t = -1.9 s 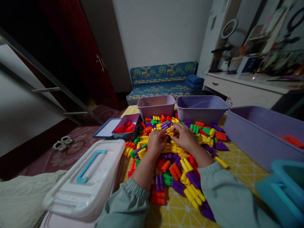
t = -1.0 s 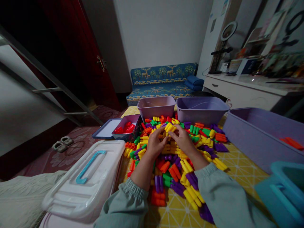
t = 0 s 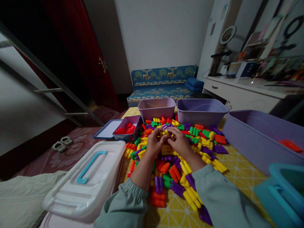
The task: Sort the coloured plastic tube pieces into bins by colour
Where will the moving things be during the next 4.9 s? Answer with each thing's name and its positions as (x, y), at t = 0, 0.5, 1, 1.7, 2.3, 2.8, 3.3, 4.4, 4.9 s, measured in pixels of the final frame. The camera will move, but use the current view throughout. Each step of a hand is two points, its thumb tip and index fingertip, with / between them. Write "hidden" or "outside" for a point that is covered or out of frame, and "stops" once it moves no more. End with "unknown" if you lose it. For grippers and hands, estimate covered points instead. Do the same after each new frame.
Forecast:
yellow plastic tube pieces: (164, 134) (166, 134) (167, 135) (163, 89) hidden hidden hidden hidden hidden
purple plastic tube piece: hidden hidden hidden hidden (166, 127) (166, 127) (171, 128) (185, 97) hidden
left hand: (167, 136)/(164, 133) (167, 136)/(165, 134) (166, 136)/(168, 132) (153, 91)/(150, 89) (165, 139)/(164, 131) (164, 133)/(164, 139) (166, 133)/(172, 125) (189, 97)/(182, 93) (168, 137)/(170, 134)
right hand: (169, 138)/(165, 131) (170, 139)/(165, 132) (172, 139)/(166, 133) (163, 96)/(165, 96) (183, 135)/(181, 129) (174, 136)/(175, 139) (180, 137)/(173, 128) (193, 103)/(195, 98) (186, 134)/(184, 132)

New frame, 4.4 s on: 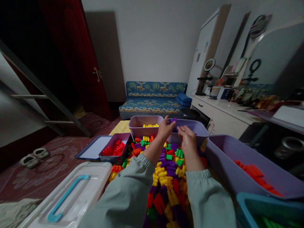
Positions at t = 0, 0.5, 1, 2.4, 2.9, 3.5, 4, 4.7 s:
left hand: (175, 123)/(170, 117) (155, 160)/(157, 156) (154, 167)/(159, 159) (152, 157)/(154, 151) (154, 158)/(157, 153) (151, 156)/(150, 154) (153, 157)/(152, 155) (149, 154)/(149, 150)
right hand: (179, 129)/(181, 123) (172, 157)/(170, 154) (169, 162)/(163, 155) (161, 162)/(160, 156) (162, 156)/(162, 151) (160, 160)/(159, 155) (154, 166)/(156, 163) (158, 160)/(159, 156)

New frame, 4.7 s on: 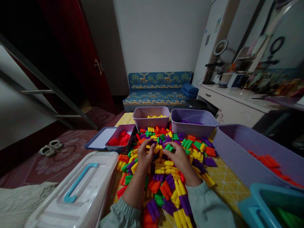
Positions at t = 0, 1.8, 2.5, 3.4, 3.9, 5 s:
yellow plastic tube piece: hidden hidden hidden (158, 158) (151, 140) hidden
left hand: (154, 144)/(154, 140) (156, 147)/(159, 146) (158, 148)/(160, 146) (160, 163)/(160, 161) (149, 139)/(152, 140) (150, 128)/(148, 124)
right hand: (164, 150)/(164, 146) outside/(288, 134) (166, 149)/(166, 145) (166, 148)/(166, 145) (166, 146)/(165, 145) (165, 148)/(164, 148)

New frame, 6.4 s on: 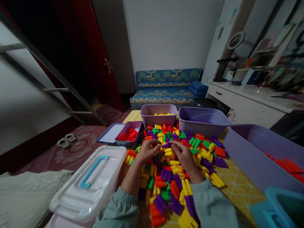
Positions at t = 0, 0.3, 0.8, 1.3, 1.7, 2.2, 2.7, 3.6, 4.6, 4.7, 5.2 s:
purple plastic tube piece: hidden (171, 146) (173, 150) (173, 150) (175, 149) (176, 152) (174, 149) (180, 150) (195, 123) (196, 112) hidden
left hand: (161, 145)/(161, 144) (154, 147)/(158, 143) (159, 149)/(167, 141) (162, 148)/(165, 148) (163, 150)/(167, 146) (161, 149)/(165, 144) (166, 151)/(170, 146) (168, 148)/(170, 143) (188, 118)/(188, 112) (185, 111)/(181, 103) (175, 165)/(175, 151)
right hand: (172, 145)/(169, 142) (170, 150)/(168, 141) (170, 152)/(166, 143) (168, 150)/(167, 149) (168, 149)/(169, 147) (175, 153)/(172, 152) (175, 151)/(174, 149) (181, 151)/(179, 149) (196, 128)/(197, 121) (199, 123)/(207, 114) (185, 152)/(185, 150)

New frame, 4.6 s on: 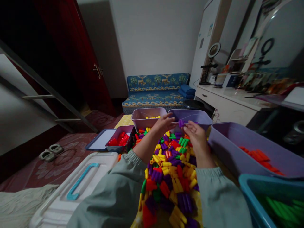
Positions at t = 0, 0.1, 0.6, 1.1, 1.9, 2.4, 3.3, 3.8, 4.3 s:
purple plastic tube piece: (182, 124) (182, 114) hidden hidden hidden hidden hidden hidden hidden
left hand: (174, 120)/(175, 115) (171, 114)/(168, 106) (165, 165)/(165, 152) (165, 163)/(162, 152) (160, 154)/(161, 154) (159, 137)/(154, 128) (162, 142)/(164, 141) (160, 139)/(159, 137) (160, 151)/(163, 147)
right hand: (182, 129)/(184, 122) (184, 124)/(191, 115) (175, 152)/(175, 150) (166, 153)/(166, 149) (165, 150)/(164, 152) (167, 149)/(165, 151) stops

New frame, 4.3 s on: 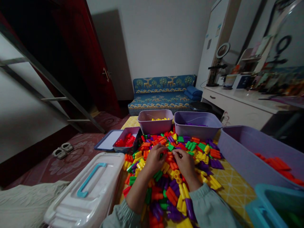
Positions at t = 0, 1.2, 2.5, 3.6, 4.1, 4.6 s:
orange plastic tube piece: hidden hidden hidden (170, 158) (168, 154) (164, 150)
left hand: (166, 154)/(170, 150) (164, 150)/(164, 145) (165, 153)/(166, 151) (163, 162)/(166, 152) (164, 157)/(167, 152) unknown
right hand: (174, 152)/(172, 153) (166, 153)/(165, 150) (207, 138)/(207, 135) (169, 159)/(169, 153) (167, 157)/(165, 150) (166, 151)/(166, 153)

